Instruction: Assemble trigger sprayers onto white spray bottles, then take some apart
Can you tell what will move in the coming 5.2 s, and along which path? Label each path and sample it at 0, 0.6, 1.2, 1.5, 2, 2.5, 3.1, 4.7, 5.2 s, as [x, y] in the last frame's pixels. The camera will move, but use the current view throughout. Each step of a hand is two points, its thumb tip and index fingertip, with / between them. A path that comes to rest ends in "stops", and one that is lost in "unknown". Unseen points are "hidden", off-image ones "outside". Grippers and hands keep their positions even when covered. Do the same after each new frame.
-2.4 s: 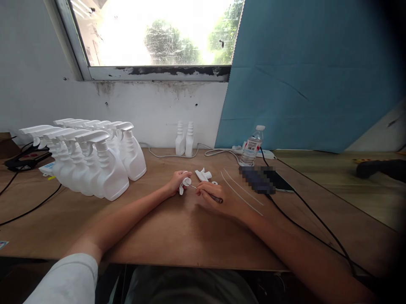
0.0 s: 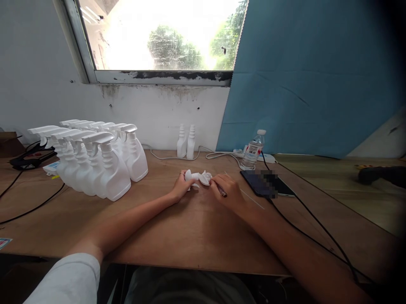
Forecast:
clear-handled screwdriver: [219, 188] [222, 184] [220, 187] [225, 183] [210, 146] [251, 127] [248, 122] hidden hidden
white plastic bottle: [115, 178] [115, 178] [116, 178] [119, 175] [182, 185] [199, 163] [192, 164] [168, 132] [174, 142]
white trigger sprayer head: [100, 139] [100, 139] [106, 137] [115, 141] [191, 143] [231, 110] [221, 114] hidden hidden
left hand: [196, 180]/[191, 174] [196, 175]/[197, 166] [115, 136]/[109, 133] [111, 140]/[121, 135] [183, 137]/[187, 138] [193, 165]/[198, 152] [183, 168]/[189, 160] [166, 138]/[160, 136] [174, 145]/[170, 144]
right hand: [212, 182]/[211, 187] [218, 181]/[218, 189] [212, 183]/[213, 190] [213, 175]/[210, 181] [178, 154]/[184, 147] [227, 114]/[229, 120] [216, 130]/[219, 119] unknown

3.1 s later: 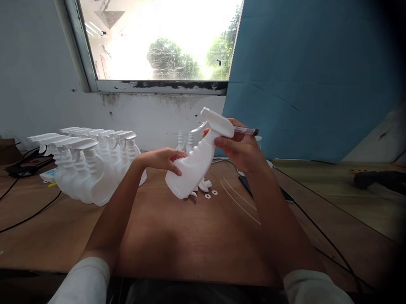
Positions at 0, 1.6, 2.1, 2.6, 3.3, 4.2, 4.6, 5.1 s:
clear-handled screwdriver: [242, 131] hidden hidden [396, 114] [227, 142] [240, 145] [249, 138] [229, 147]
white plastic bottle: [190, 171] [168, 139] [175, 148] stops
white trigger sprayer head: [217, 123] hidden hidden [393, 54] [203, 136] [187, 134] [189, 139] [194, 142]
thin translucent dip tube: hidden hidden hidden [288, 129] hidden hidden [236, 201] [236, 201]
left hand: [182, 174]/[188, 166] [165, 144]/[159, 142] [172, 150]/[168, 150] [170, 142]/[168, 141] [210, 124]/[207, 133] [190, 112]/[188, 131] [195, 123]/[190, 132] [202, 130]/[193, 138]

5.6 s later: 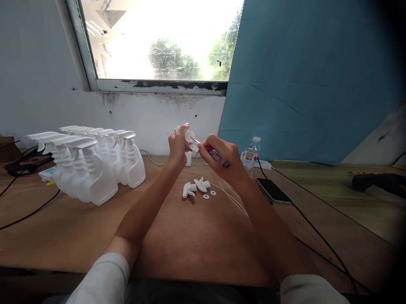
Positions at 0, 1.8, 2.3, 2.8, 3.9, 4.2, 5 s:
clear-handled screwdriver: [213, 153] [223, 142] [241, 138] [244, 142] [252, 138] [252, 136] [265, 130]
white trigger sprayer head: [190, 138] [194, 145] [179, 170] [176, 181] stops
white ring washer: hidden hidden [214, 143] [205, 201] stops
white plastic bottle: [133, 166] [133, 166] [133, 166] [133, 166] [147, 163] [151, 162] [210, 163]
white trigger sprayer head: [128, 135] [128, 135] [128, 135] [128, 135] [147, 131] [153, 130] [249, 105]
left hand: [189, 123]/[185, 134] [204, 135]/[203, 148] [192, 170]/[182, 169] [185, 183]/[181, 180] unknown
right hand: [200, 147]/[211, 156] [211, 138]/[219, 144] [225, 136]/[234, 142] [224, 143]/[238, 149] [233, 133]/[239, 143] [234, 124]/[228, 143] [238, 121]/[244, 118]

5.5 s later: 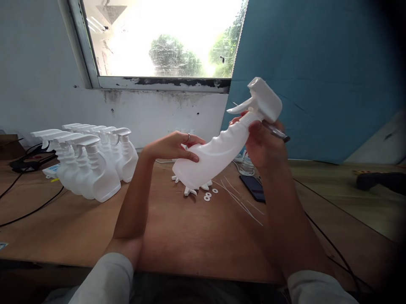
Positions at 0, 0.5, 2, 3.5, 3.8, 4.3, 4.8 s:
clear-handled screwdriver: [274, 131] [270, 126] hidden [242, 133] [251, 130] [256, 126] [240, 141]
white plastic bottle: [211, 159] [210, 155] hidden hidden hidden hidden [167, 142]
white trigger sprayer head: [263, 101] [261, 99] outside [209, 130] [199, 124] [186, 128] [193, 138]
thin translucent dip tube: hidden hidden [294, 135] hidden [247, 177] [220, 199] [220, 199]
right hand: [252, 121]/[248, 115] [246, 123]/[247, 117] outside [216, 131]/[219, 129] [229, 124]/[227, 130] [243, 122]/[239, 126] [219, 139]/[222, 140]

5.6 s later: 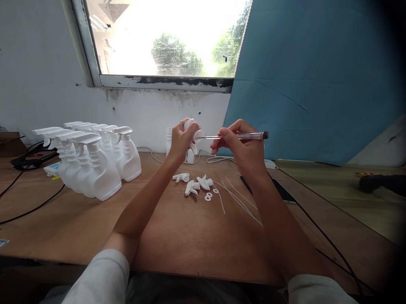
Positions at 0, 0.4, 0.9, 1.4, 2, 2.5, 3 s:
clear-handled screwdriver: [236, 137] [237, 139] [234, 141] [233, 139] [227, 141] [227, 140] [220, 145]
left hand: [199, 126]/[194, 131] [200, 127]/[195, 134] [195, 125]/[191, 131] [196, 124]/[190, 131] [190, 120]/[187, 130] [192, 120]/[188, 130] [193, 122]/[192, 133]
right hand: [218, 129]/[226, 140] [218, 129]/[227, 144] [217, 131]/[223, 143] [218, 133]/[222, 142] [215, 133]/[216, 141] [213, 132]/[215, 142] [209, 139]/[207, 141]

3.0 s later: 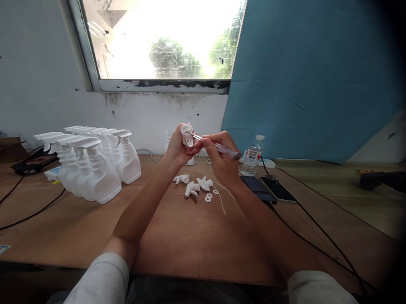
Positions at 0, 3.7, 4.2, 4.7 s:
clear-handled screwdriver: [217, 146] [258, 137] [226, 146] [231, 150]
white trigger sprayer head: [187, 134] [175, 185] stops
white spray bottle with trigger: [103, 176] [112, 172] [170, 175] [224, 180]
left hand: [191, 124]/[189, 135] [110, 157]/[111, 147] [163, 144]/[168, 135] [218, 144]/[222, 135]
right hand: [205, 141]/[204, 143] [242, 124]/[241, 142] [206, 146]/[209, 153] [205, 158]/[216, 147]

